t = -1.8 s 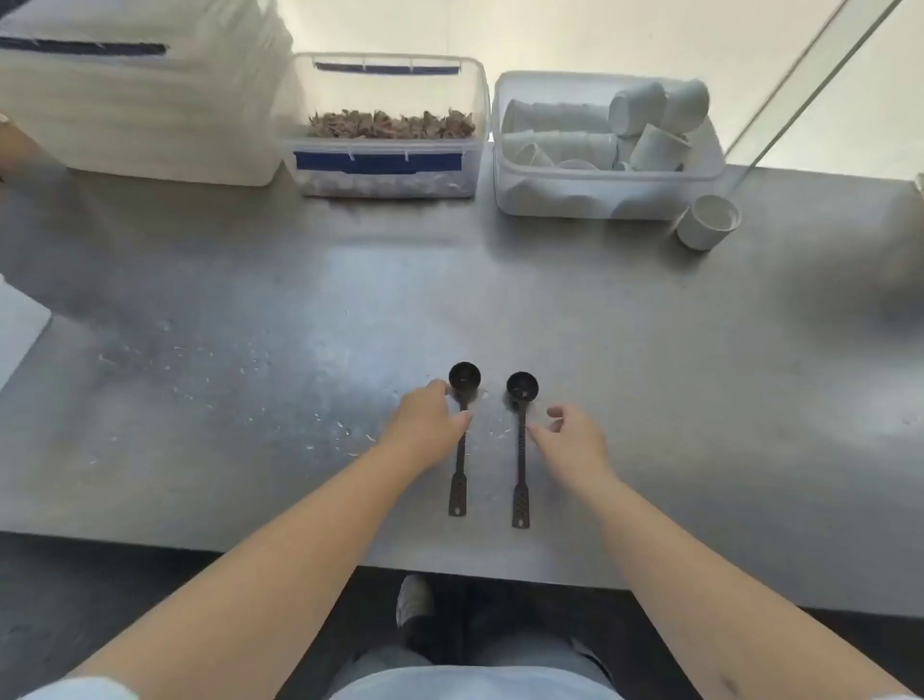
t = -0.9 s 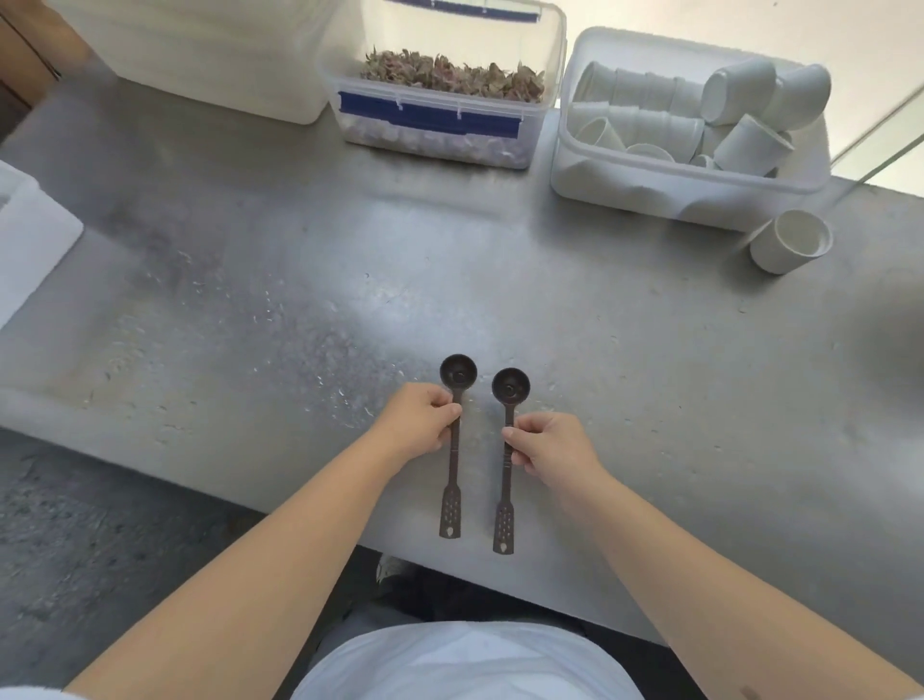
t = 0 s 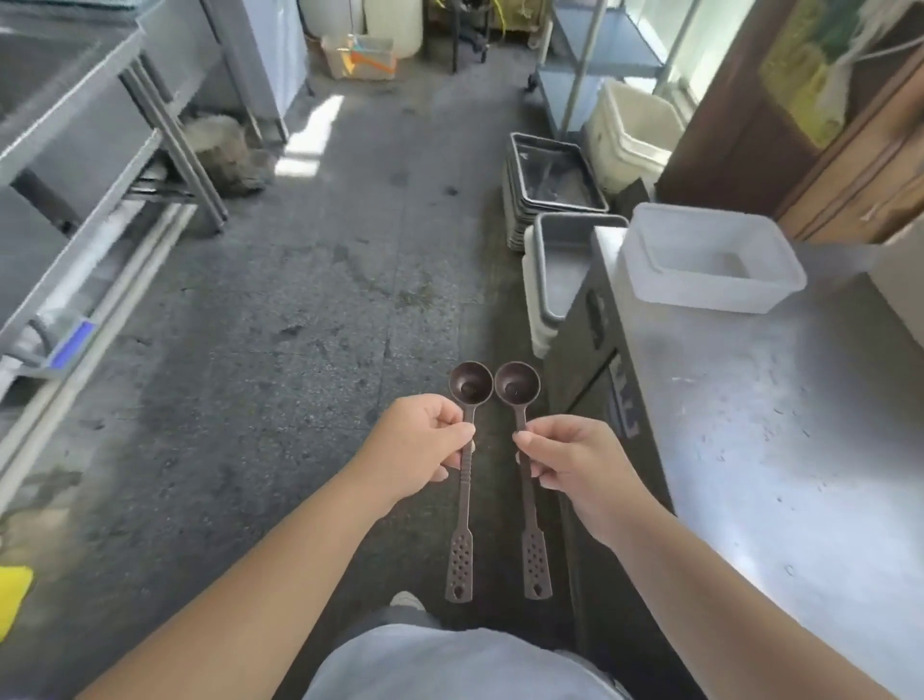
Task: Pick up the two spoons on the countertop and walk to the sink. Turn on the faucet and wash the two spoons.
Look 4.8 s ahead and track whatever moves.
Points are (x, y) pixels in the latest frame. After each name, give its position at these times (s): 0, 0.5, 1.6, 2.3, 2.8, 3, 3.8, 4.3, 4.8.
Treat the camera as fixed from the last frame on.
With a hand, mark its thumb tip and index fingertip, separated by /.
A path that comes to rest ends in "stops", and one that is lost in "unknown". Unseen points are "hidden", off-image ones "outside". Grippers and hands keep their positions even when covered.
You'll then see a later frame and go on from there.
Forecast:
dark brown long-handled measuring spoon: (465, 479) (109, 454) outside outside outside outside outside stops
dark brown long-handled measuring spoon: (527, 479) (157, 414) outside outside outside outside outside stops
left hand: (469, 427)/(466, 434) (101, 415)/(97, 420) outside outside outside outside outside outside outside
right hand: (515, 436)/(514, 452) (156, 393)/(153, 401) outside outside outside outside outside outside outside

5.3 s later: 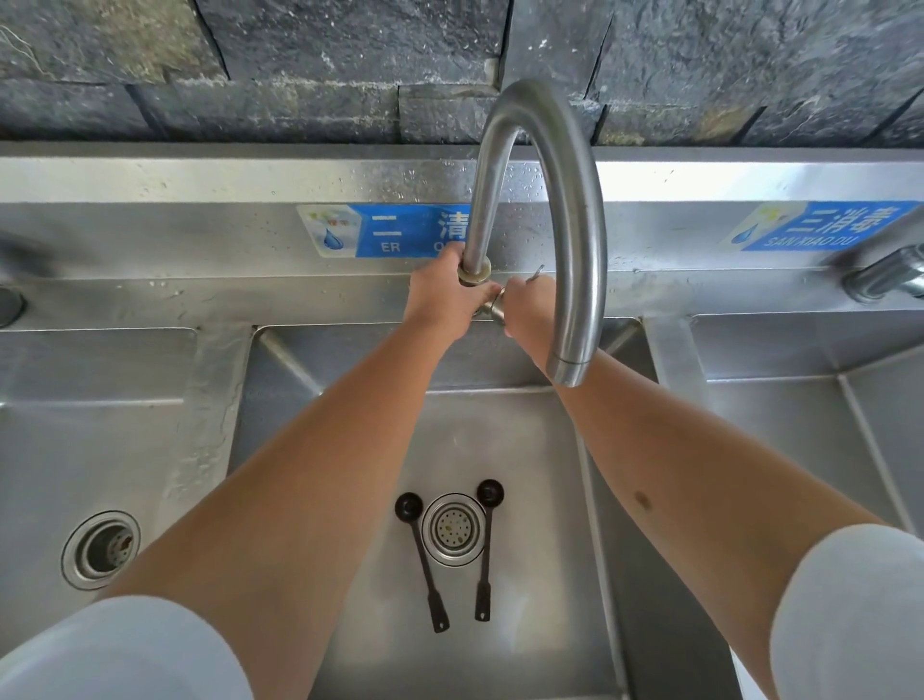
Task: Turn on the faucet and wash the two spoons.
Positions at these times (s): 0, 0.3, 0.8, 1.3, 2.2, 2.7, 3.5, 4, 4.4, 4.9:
dark brown long-handled measuring spoon: (487, 550) (487, 550) (487, 550) (487, 550) (487, 587) (547, 655) (563, 660) (563, 639) (553, 564) (530, 466)
left hand: (493, 284)/(479, 266) (491, 283)/(479, 266) (476, 366)/(462, 345) (477, 542)/(484, 539) (483, 580)/(504, 566) (507, 550)/(519, 538) (521, 536)/(529, 518) (533, 517)/(544, 522) (544, 485)/(551, 492) (514, 412)/(540, 401)
right hand: (518, 297)/(509, 305) (514, 291)/(506, 303) (497, 368)/(490, 386) (487, 542)/(483, 547) (484, 569)/(482, 576) (516, 618)/(509, 619) (541, 627)/(525, 633) (545, 598)/(527, 616) (531, 525)/(510, 533) (504, 433)/(488, 431)

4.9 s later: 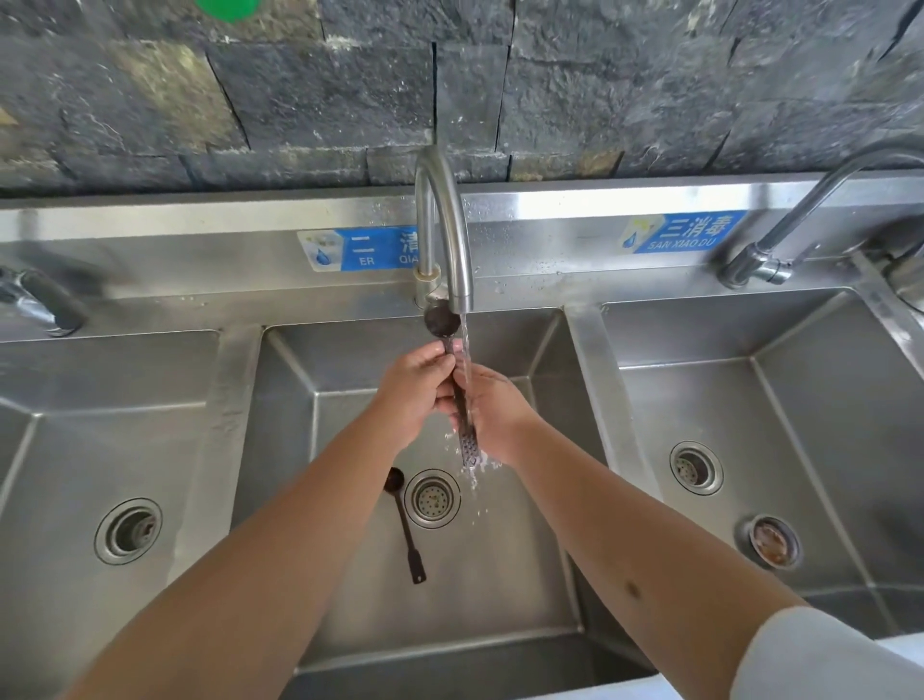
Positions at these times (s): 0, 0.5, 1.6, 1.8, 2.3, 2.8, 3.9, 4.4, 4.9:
dark brown long-handled measuring spoon: (458, 385) (472, 447) (482, 499) (481, 522) (426, 589) (160, 605) (167, 588) stops
left hand: (453, 362)/(468, 350) (469, 415)/(482, 409) (472, 478)/(478, 467) (475, 507)/(478, 500) (434, 553)/(438, 558) (178, 573)/(183, 561) (175, 585)/(172, 587) (113, 491)/(127, 483) (381, 516)/(385, 525)
right hand: (446, 376)/(434, 374) (465, 437)/(447, 435) (476, 483)/(463, 490) (479, 517)/(466, 519) (427, 581)/(405, 575) (174, 596)/(172, 598) (189, 592)/(189, 594) (91, 517)/(81, 509) (405, 522)/(402, 516)

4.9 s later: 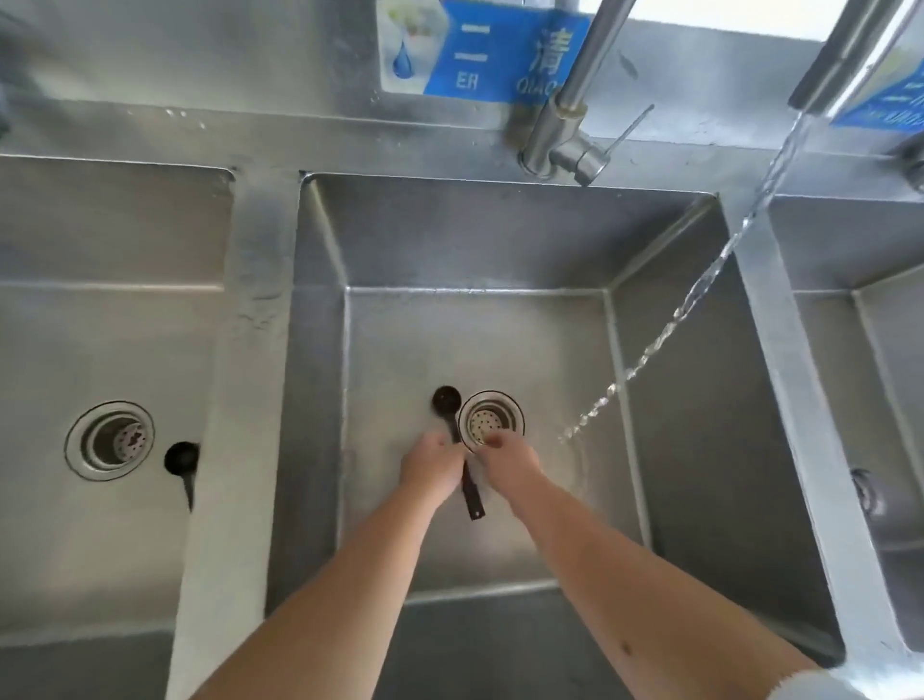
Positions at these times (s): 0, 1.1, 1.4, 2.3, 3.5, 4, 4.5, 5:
dark brown long-handled measuring spoon: (461, 453) (600, 488) (606, 490) (618, 465) (608, 391) (638, 298) (630, 456) (644, 449)
left hand: (455, 445)/(457, 456) (572, 424)/(585, 414) (569, 410)/(567, 418) (593, 393)/(607, 374) (596, 355)/(622, 356) (613, 286)/(644, 268) (608, 400)/(616, 400) (622, 365)/(635, 364)
right hand: (480, 454)/(472, 445) (600, 493)/(603, 493) (601, 469)/(597, 477) (607, 443)/(599, 457) (593, 375)/(588, 375) (622, 289)/(621, 290) (611, 416)/(597, 434) (620, 411)/(611, 430)

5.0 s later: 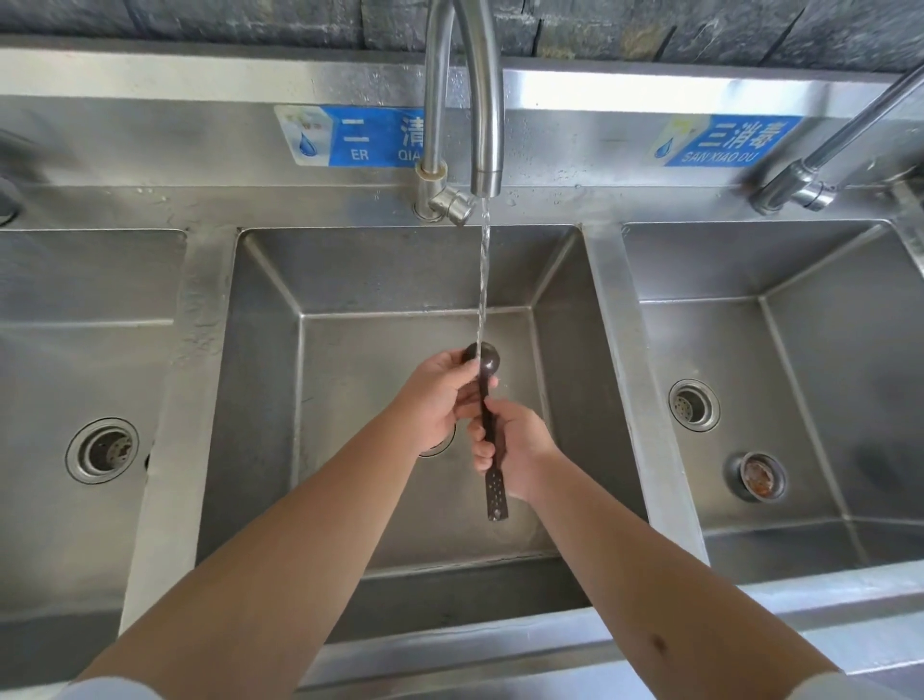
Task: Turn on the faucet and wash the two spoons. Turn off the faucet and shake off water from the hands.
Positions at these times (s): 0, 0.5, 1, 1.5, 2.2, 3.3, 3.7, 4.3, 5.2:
dark brown long-handled measuring spoon: (489, 430) (475, 324) (466, 421) (432, 502) (105, 467) (133, 526) (138, 538) stops
left hand: (478, 366)/(488, 365) (469, 314)/(479, 287) (459, 400)/(470, 397) (423, 473)/(423, 488) (113, 429)/(118, 436) (125, 522)/(119, 520) (65, 482)/(76, 474) (240, 445)/(237, 380) (439, 235)/(437, 183)
right hand: (481, 403)/(466, 416) (465, 302)/(456, 318) (459, 396)/(447, 414) (426, 490)/(406, 504) (115, 455)/(95, 468) (151, 517)/(157, 519) (67, 500)/(61, 513) (278, 431)/(295, 391) (455, 247)/(455, 243)

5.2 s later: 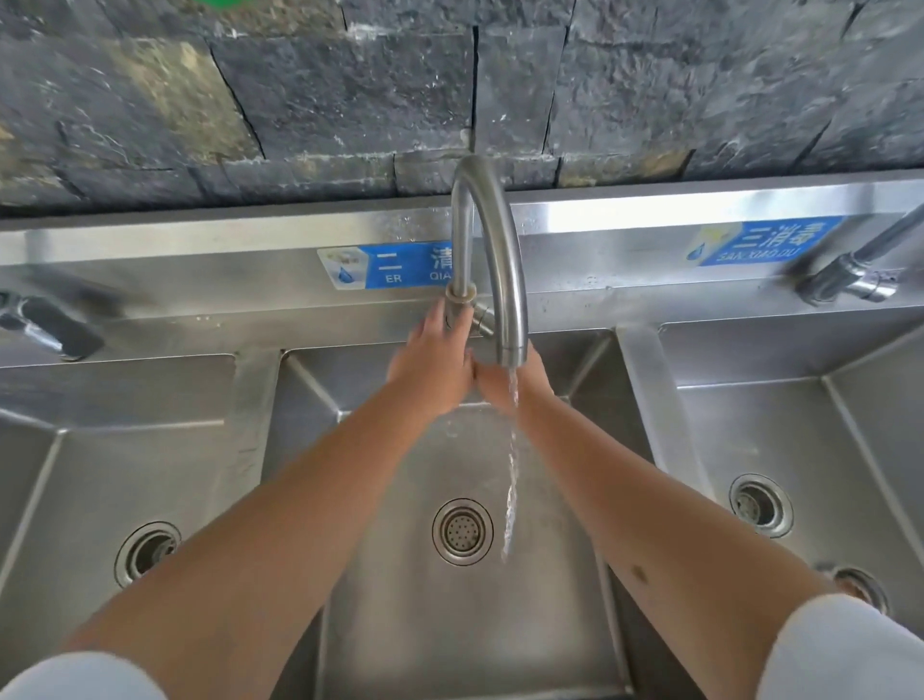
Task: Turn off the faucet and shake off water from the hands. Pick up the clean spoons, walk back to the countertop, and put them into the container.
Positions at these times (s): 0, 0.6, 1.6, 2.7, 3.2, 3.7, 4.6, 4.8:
dark brown long-handled measuring spoon: (174, 657) (174, 657) (174, 657) (174, 657) (174, 657) (174, 630) outside outside
dark brown long-handled measuring spoon: (210, 620) (210, 620) (210, 620) (210, 620) (210, 620) (192, 611) (14, 676) (18, 694)
thin steel faucet lever: (494, 319) (503, 302) stops
left hand: (470, 356)/(467, 306) (461, 353)/(480, 285) (428, 603)/(425, 542) outside/(84, 646) (127, 646)/(125, 646) (168, 614)/(166, 624) outside outside
right hand: (486, 363)/(487, 356) (498, 343)/(513, 283) (481, 615)/(475, 580) outside/(40, 635) (154, 631)/(168, 621) (181, 615)/(176, 621) outside outside

